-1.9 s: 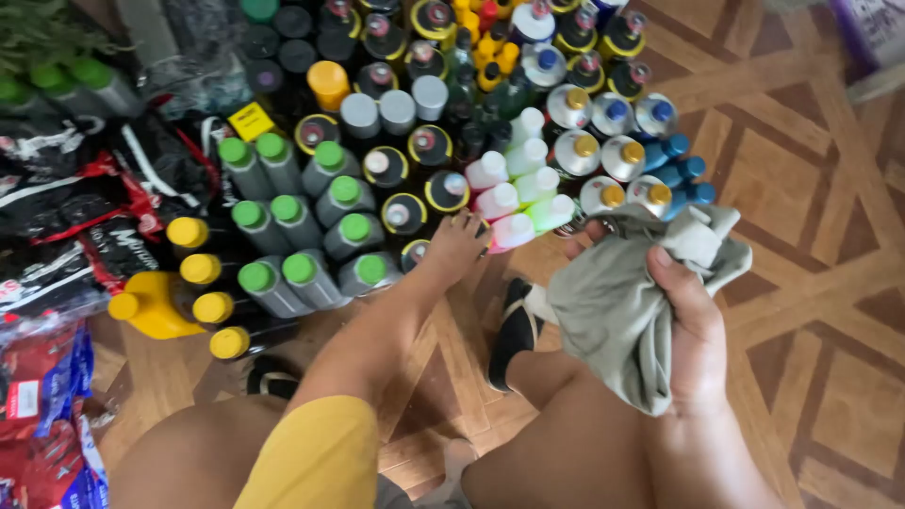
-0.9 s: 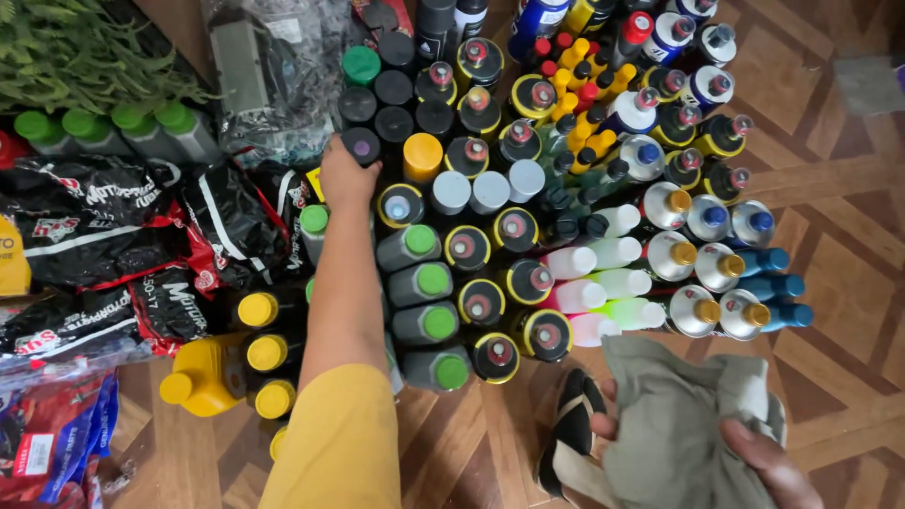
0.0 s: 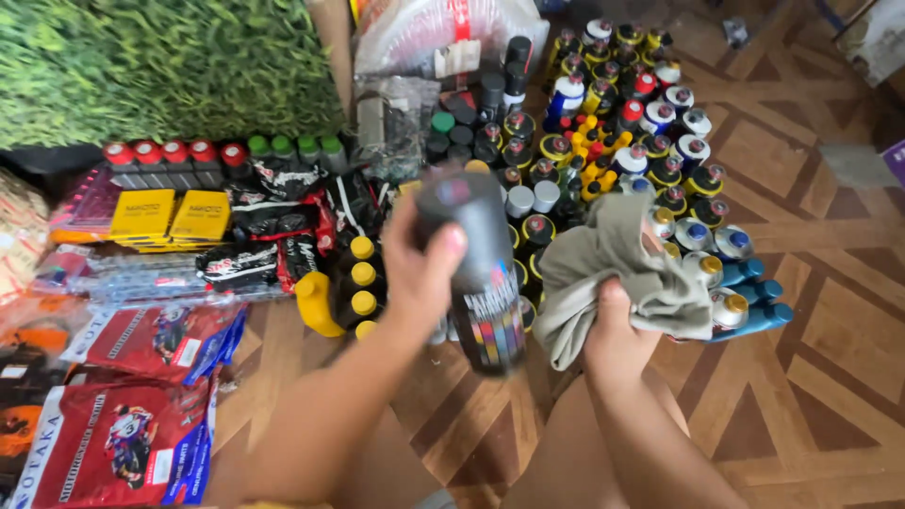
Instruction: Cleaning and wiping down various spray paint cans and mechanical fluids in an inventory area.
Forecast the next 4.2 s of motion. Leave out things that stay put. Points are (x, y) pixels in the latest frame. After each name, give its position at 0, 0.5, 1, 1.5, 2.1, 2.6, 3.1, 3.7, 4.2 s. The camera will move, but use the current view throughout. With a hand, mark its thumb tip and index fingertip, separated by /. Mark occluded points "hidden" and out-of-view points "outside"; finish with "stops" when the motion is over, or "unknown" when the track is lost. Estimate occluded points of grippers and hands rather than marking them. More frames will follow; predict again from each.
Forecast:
grey-green wiping cloth: (608, 276) (439, 327) (476, 294) (462, 286) (551, 234) (535, 247) (473, 295) (470, 323) (478, 348)
black spray can with purple dot on cap: (474, 269) (409, 264) (358, 282) (376, 208) (487, 274) (490, 271) (403, 227) (369, 246) (401, 259)
left hand: (459, 233)/(454, 182) (389, 227)/(403, 207) (307, 234)/(348, 192) (349, 237)/(373, 199) (469, 260)/(486, 253) (479, 256)/(494, 262) (360, 232)/(400, 217) (289, 251)/(359, 216) (347, 307)/(406, 228)
right hand: (610, 283)/(637, 251) (444, 351)/(430, 304) (461, 280)/(443, 281) (412, 326)/(452, 233) (557, 242)/(543, 233) (527, 258)/(544, 216) (443, 324)/(465, 248) (446, 328)/(463, 278) (484, 274)/(455, 279)

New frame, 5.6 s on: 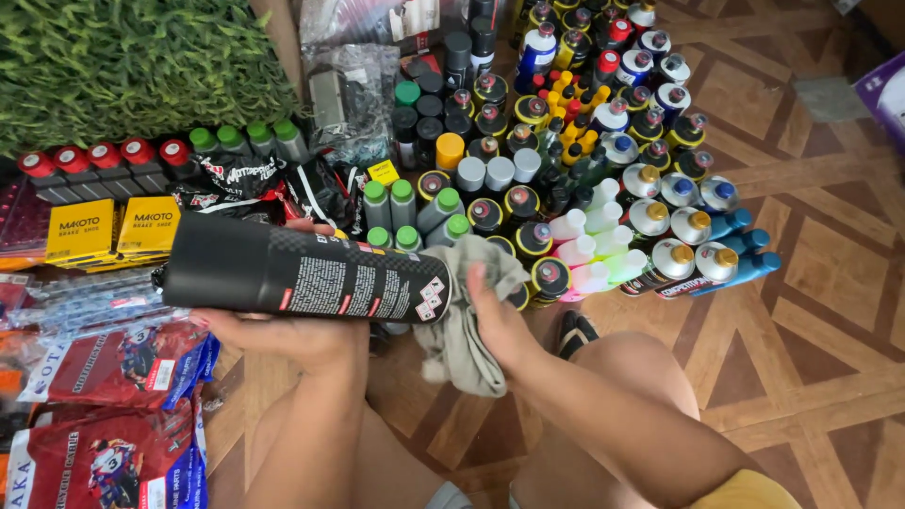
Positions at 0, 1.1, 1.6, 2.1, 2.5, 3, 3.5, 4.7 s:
grey-green wiping cloth: (467, 318) (426, 292) (487, 255) (482, 259) (518, 258) (458, 340) (479, 342) (496, 318)
black spray can with purple dot on cap: (308, 276) (352, 259) (472, 340) (430, 303) (460, 293) (377, 258) (363, 245) (401, 236)
left hand: (184, 319)/(264, 222) (275, 258)/(335, 218) (473, 289)/(463, 267) (470, 291)/(444, 261) (465, 295)/(456, 261) (295, 262)/(334, 213) (289, 248)/(328, 174) (385, 242)/(352, 190)
right hand: (481, 272)/(449, 299) (426, 332)/(416, 288) (473, 271)/(467, 239) (468, 268)/(450, 242) (511, 222)/(481, 223) (473, 253)/(419, 268) (472, 267)/(422, 304) (479, 263)/(453, 266)

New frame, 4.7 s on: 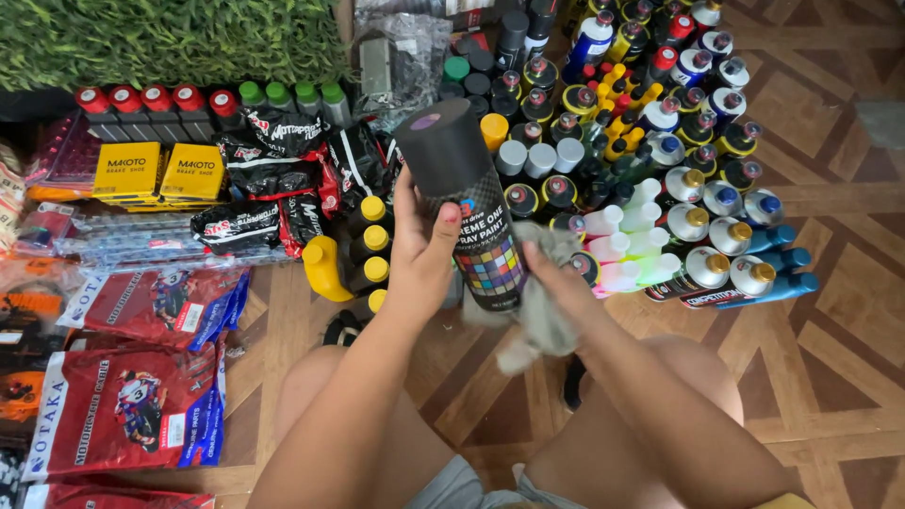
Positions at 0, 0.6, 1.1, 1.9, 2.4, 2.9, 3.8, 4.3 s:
grey-green wiping cloth: (542, 300) (575, 251) (738, 258) (634, 362) (642, 359) (631, 353) (642, 337) (675, 346)
black spray can with purple dot on cap: (467, 205) (501, 243) (516, 105) (467, 119) (456, 118) (466, 138) hidden hidden
white Bosny spray can with yellow cap: (493, 131) (493, 131) (493, 131) (493, 131) (493, 131) (493, 131) (493, 131) (511, 116)
left hand: (453, 209)/(421, 153) (481, 268)/(458, 145) (513, 127)/(502, 44) (475, 126)/(472, 84) (461, 128)/(460, 86) (471, 156)/(471, 119) (504, 162)/(474, 134) (513, 135)/(499, 103)
right hand: (531, 243)/(501, 243) (539, 301)/(564, 219) (673, 268)/(721, 210) (669, 378)/(643, 348) (675, 367)/(651, 342) (670, 373)/(645, 340) (672, 353)/(644, 330) (682, 343)/(653, 316)

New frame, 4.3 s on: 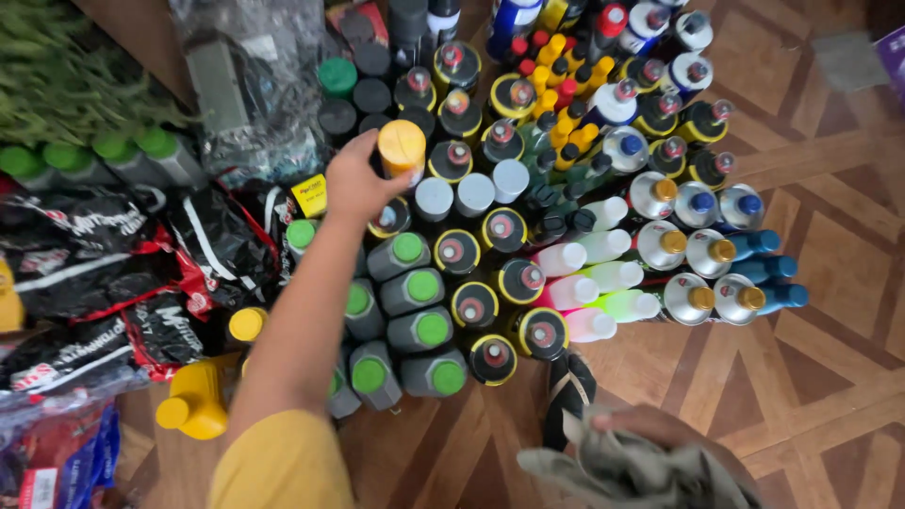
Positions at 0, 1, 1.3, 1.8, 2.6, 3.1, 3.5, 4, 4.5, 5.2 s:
grey-green wiping cloth: (636, 471) (550, 475) (498, 466) (570, 332) (574, 409) (459, 408) (484, 374) (525, 406) (425, 499) (495, 451)
white Bosny spray can with yellow cap: (403, 153) outside (322, 343) (484, 468) (467, 445) (440, 397) (406, 364) (468, 422) (352, 412) (388, 406)
left hand: (411, 175)/(386, 135) (143, 362)/(301, 264) (261, 324)/(357, 280) (465, 404)/(477, 374) (420, 385)/(467, 382) (392, 365)/(435, 325) (362, 330)/(408, 315) (446, 387)/(444, 332) (331, 378)/(329, 307) (341, 361)/(395, 313)
right hand: (645, 468)/(607, 423) outside/(446, 389) (434, 490)/(452, 380) (559, 306)/(555, 209) (545, 418)/(602, 334) (446, 472)/(415, 395) (456, 366)/(460, 293) (490, 420)/(528, 327) outside/(404, 461) (468, 462)/(473, 342)

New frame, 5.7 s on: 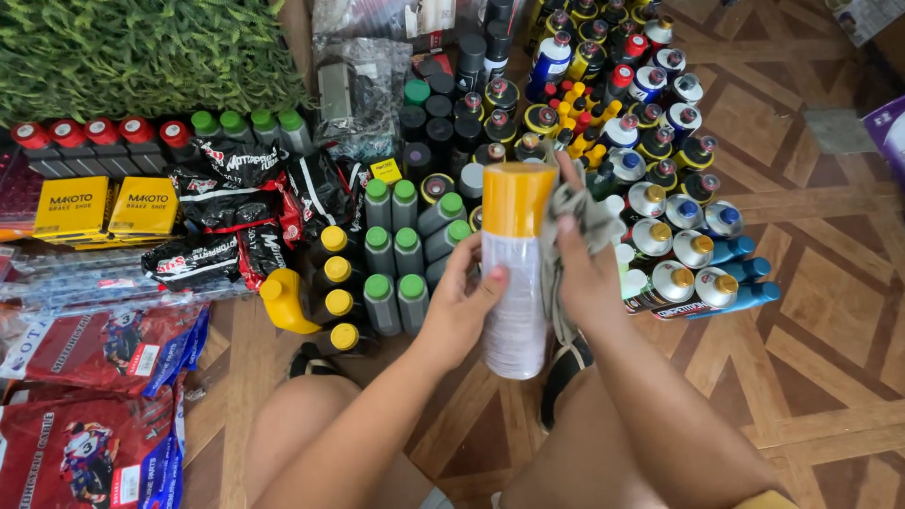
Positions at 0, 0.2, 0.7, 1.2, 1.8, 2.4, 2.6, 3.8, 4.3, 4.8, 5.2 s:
grey-green wiping cloth: (577, 233) (523, 289) (498, 286) (568, 228) (571, 229) (506, 308) (515, 294) (543, 280) (467, 298) (534, 303) (511, 353)
white Bosny spray can with yellow cap: (516, 271) (449, 232) (392, 222) (502, 313) (511, 327) (425, 258) (448, 237) (460, 317) (428, 253) (473, 291) (400, 258)
left hand: (500, 268)/(496, 237) (406, 228)/(445, 212) (357, 242)/(354, 187) (507, 289)/(490, 236) (540, 317)/(499, 249) (393, 260)/(422, 210) (408, 229)/(388, 187) (502, 314)/(474, 271) (386, 223)/(420, 206) (426, 254)/(469, 229) (312, 220)/(408, 189)
right hand: (566, 217)/(557, 178) (514, 267)/(488, 274) (454, 346)/(484, 247) (564, 222)/(557, 171) (569, 214)/(561, 173) (483, 345)/(460, 264) (470, 335)/(469, 272) (505, 292)/(493, 233) (439, 319)/(472, 229) (496, 293)/(498, 250) (488, 347)/(457, 316)

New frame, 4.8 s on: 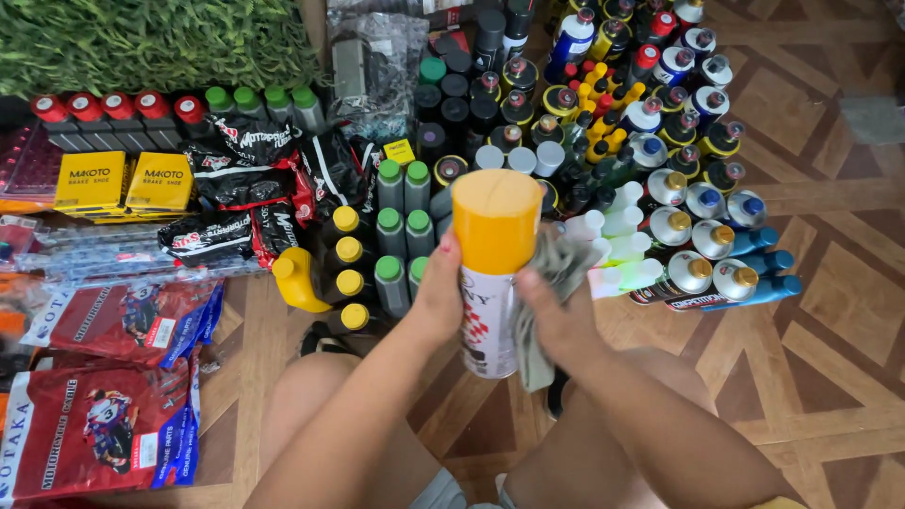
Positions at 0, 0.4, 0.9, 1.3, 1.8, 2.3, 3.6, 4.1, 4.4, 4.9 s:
grey-green wiping cloth: (554, 290) (528, 340) (566, 285) (647, 259) (678, 340) (691, 352) hidden (694, 327) (663, 319) (623, 260)
white Bosny spray can with yellow cap: (492, 276) (419, 239) (506, 226) (531, 199) (510, 95) (486, 121) (485, 131) stops
black spray can with dark cap: (427, 99) (427, 99) (427, 99) (427, 99) (427, 99) (427, 99) (427, 99) (448, 96) (458, 53) (503, 208)
left hand: (445, 236)/(490, 212) (332, 197)/(430, 169) (531, 274)/(454, 169) (511, 232)/(485, 95) (497, 130)/(519, 51) (478, 144)/(503, 102) (466, 129)/(475, 110) (458, 128)/(464, 90) (457, 74)/(446, 6) (454, 129)/(440, 53)
right hand: (516, 279)/(519, 235) (505, 333)/(473, 300) (562, 222)/(538, 226) (632, 221)/(638, 209) (680, 307)/(672, 289) (695, 351)/(677, 325) unknown

